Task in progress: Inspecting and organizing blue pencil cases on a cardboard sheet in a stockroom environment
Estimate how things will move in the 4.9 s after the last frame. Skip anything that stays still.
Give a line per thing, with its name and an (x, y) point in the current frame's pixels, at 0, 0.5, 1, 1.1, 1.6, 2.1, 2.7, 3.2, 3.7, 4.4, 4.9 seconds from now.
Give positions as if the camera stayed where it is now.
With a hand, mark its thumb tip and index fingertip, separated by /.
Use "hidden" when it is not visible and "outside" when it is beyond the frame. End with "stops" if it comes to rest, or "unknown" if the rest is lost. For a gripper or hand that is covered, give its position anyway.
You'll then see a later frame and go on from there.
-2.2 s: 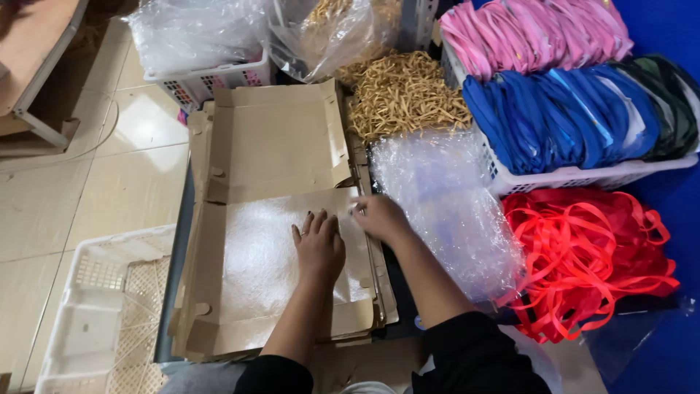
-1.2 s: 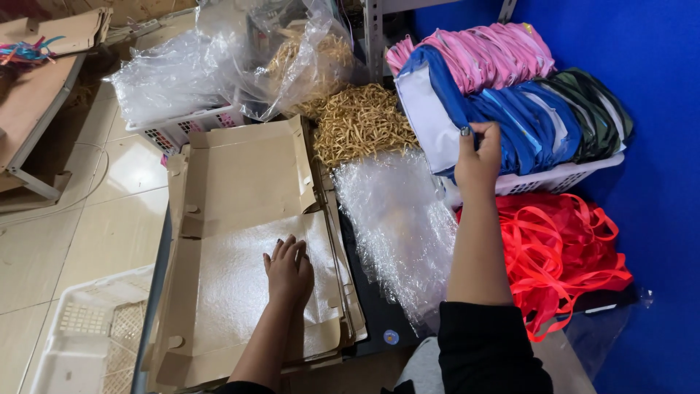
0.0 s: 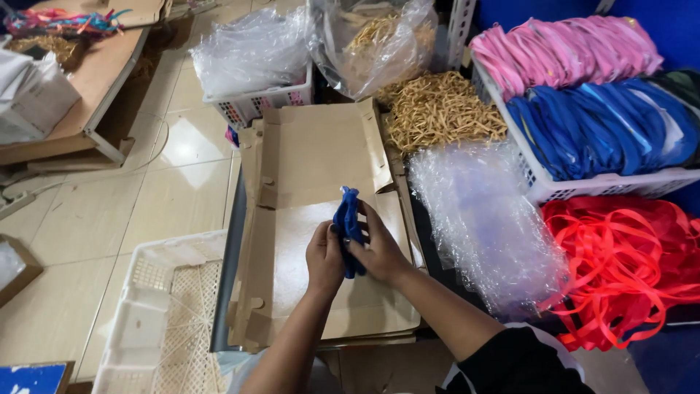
blue pencil case with ROZIQ label and group photo: (349, 232) (361, 251) (362, 252) (357, 244) (350, 246) (340, 235) (333, 233) (356, 231) (369, 226) (370, 235) (373, 250)
left hand: (330, 227)/(344, 225) (336, 227)/(349, 237) (325, 218)/(336, 227) (316, 221)/(333, 229) (317, 213)/(333, 219) (289, 234)/(310, 237) (285, 237)/(306, 229) (321, 255)/(330, 238) (333, 227)/(333, 232) (324, 227)/(327, 222) (341, 254)/(333, 224)
right hand: (347, 241)/(356, 199) (353, 228)/(355, 222) (370, 223)/(363, 229) (365, 224)/(357, 226) (368, 224)/(352, 232) (354, 238)/(342, 232) (364, 219)/(346, 226) (399, 200)/(389, 207) (407, 192)/(401, 213) (403, 229)/(403, 235) (398, 243)/(392, 235)

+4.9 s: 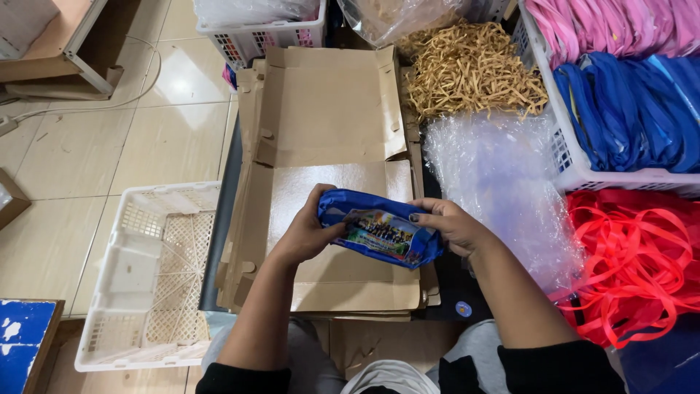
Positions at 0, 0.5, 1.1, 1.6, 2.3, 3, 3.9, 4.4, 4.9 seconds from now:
blue pencil case with ROZIQ label and group photo: (381, 229) (360, 203) (330, 181) (326, 169) (389, 219) (381, 206) (369, 216) (363, 232) (350, 241)
left hand: (343, 228)/(338, 194) (365, 210)/(364, 208) (357, 208)/(343, 201) (350, 202)/(333, 189) (355, 238)/(373, 219) (353, 202)/(340, 187) (335, 197)/(330, 192) (356, 209)/(354, 189) (342, 197)/(349, 195)
right hand: (408, 223)/(402, 211) (395, 203)/(401, 203) (368, 241)/(392, 216) (373, 227)/(371, 225) (451, 186)/(442, 153) (425, 173)/(418, 185) (391, 198)/(396, 193) (390, 195)/(392, 191) (379, 208)/(386, 213)

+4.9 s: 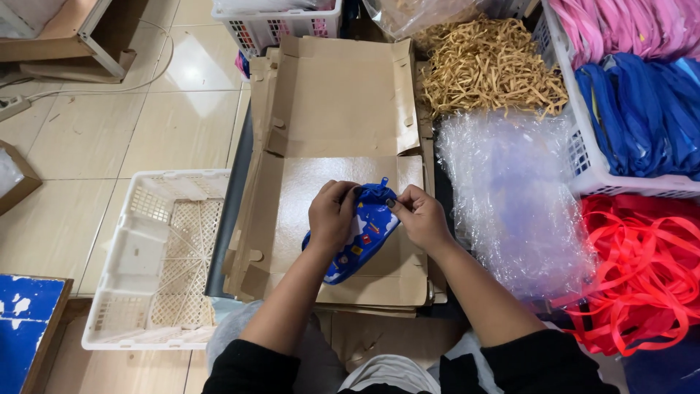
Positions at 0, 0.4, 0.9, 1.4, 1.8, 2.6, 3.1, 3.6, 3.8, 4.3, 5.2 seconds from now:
blue pencil case with ROZIQ label and group photo: (359, 233) (358, 234) (359, 236) (360, 234) (358, 222) (349, 215) (370, 241) (371, 253) (370, 252) (390, 199) (374, 207)
left hand: (352, 189)/(359, 187) (343, 188)/(349, 190) (344, 188)/(354, 199) (341, 188)/(348, 192) (344, 182)/(344, 184) (314, 173)/(327, 177) (361, 192)/(366, 204) (377, 202)/(374, 216) (387, 221)/(376, 216) (353, 193)/(351, 184) (326, 181)/(333, 184)
right hand: (388, 202)/(395, 207) (380, 216)/(386, 207) (385, 208)/(388, 207) (384, 207)/(386, 200) (388, 208)/(390, 204) (421, 202)/(420, 201) (387, 199)/(387, 199) (381, 210)/(378, 215) (384, 219)/(386, 212) (441, 171)/(445, 172) (413, 176)/(419, 193)

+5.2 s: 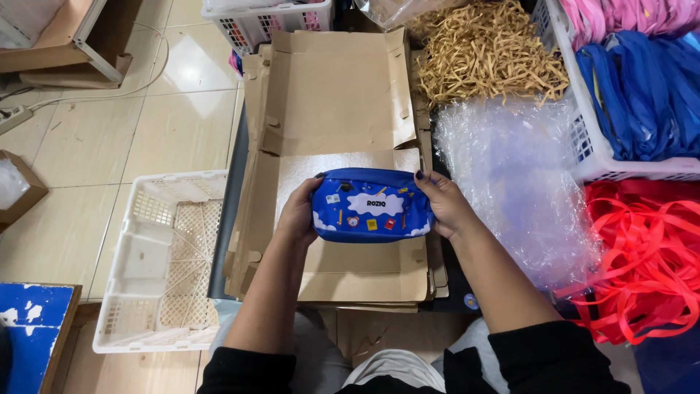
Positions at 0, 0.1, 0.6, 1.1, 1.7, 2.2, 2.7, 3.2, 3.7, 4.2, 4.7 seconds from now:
blue pencil case with ROZIQ label and group photo: (372, 205) (374, 205) (372, 188) (368, 179) (369, 179) (388, 174) stops
blue and yellow pencil case with GALUH label: (597, 102) (597, 102) (597, 102) (597, 102) (618, 87) (641, 48) (351, 194) (364, 208) (360, 211) (337, 186) (332, 191)
left hand: (322, 180)/(329, 183) (321, 173)/(320, 194) (305, 166)/(327, 176) (346, 191)/(315, 164) (340, 191)/(331, 170) (361, 200)/(360, 186) (321, 187)/(317, 172) (356, 198)/(370, 199) (332, 174)/(339, 172) (292, 176)/(306, 173) (291, 179)/(311, 172)
right hand: (409, 172)/(416, 189) (416, 172)/(416, 184) (402, 185)/(408, 174) (395, 197)/(432, 158) (584, 123)/(605, 107) (638, 99)/(650, 96) (362, 225)/(361, 222) (364, 211)/(371, 174) (392, 183)/(384, 185) (361, 193)/(361, 198) (366, 208)/(357, 201)

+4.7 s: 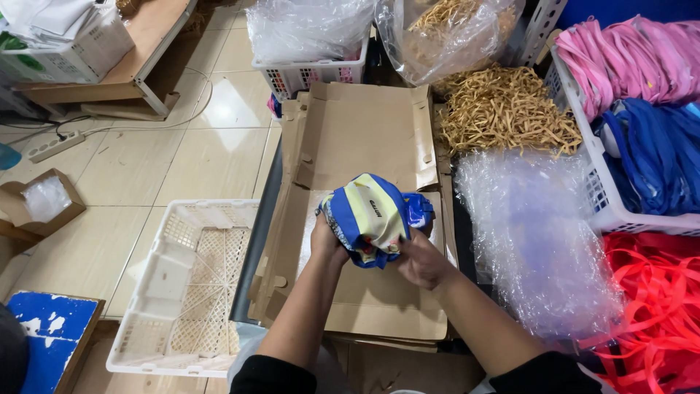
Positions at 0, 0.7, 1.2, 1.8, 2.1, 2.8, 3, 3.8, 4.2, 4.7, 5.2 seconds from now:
blue and yellow pencil case with GALUH label: (365, 220) (363, 214) (368, 210) (402, 245) (398, 219) (383, 227) (378, 228) (387, 253) (381, 249) stops
left hand: (322, 209)/(339, 204) (309, 200)/(337, 192) (295, 196)/(334, 185) (363, 280)/(366, 276) (372, 234)/(352, 214) (347, 208)/(337, 209) (344, 200)/(329, 201) (378, 235)/(366, 228) (381, 234)/(374, 230) (389, 241)/(379, 246) (376, 223)/(373, 229)
right hand: (395, 238)/(386, 231) (396, 219)/(379, 225) (408, 210)/(400, 234) (430, 209)/(438, 224) (435, 204)/(443, 211) (415, 213)/(414, 208) (403, 222)/(404, 216) (398, 218)/(397, 204) (402, 219)/(405, 203) (403, 215)/(400, 218) (409, 205)/(408, 211)

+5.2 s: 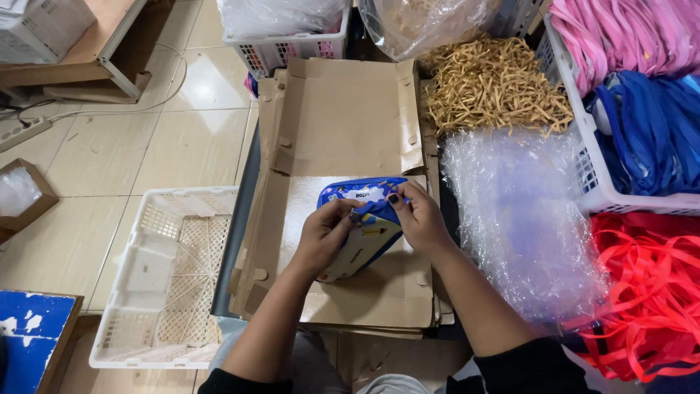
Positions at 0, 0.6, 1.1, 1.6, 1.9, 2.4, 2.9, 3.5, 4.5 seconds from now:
blue and yellow pencil case with GALUH label: (361, 243) (374, 259) (389, 212) (371, 188) (396, 180) (391, 185) (389, 187) (404, 253) (386, 283)
left hand: (356, 215)/(353, 221) (358, 205)/(357, 212) (385, 223)/(379, 217) (341, 195)/(358, 195) (366, 214)/(375, 219) (373, 214)/(374, 227) (384, 229)/(372, 215) (392, 245)/(383, 221) (393, 235)/(398, 229)
right hand: (392, 194)/(392, 200) (387, 186)/(390, 212) (404, 175)/(410, 192) (377, 192)/(382, 212) (402, 179)/(398, 195) (402, 181)/(401, 198) (389, 196)/(398, 201) (422, 223)/(418, 213) (411, 227)/(414, 217)

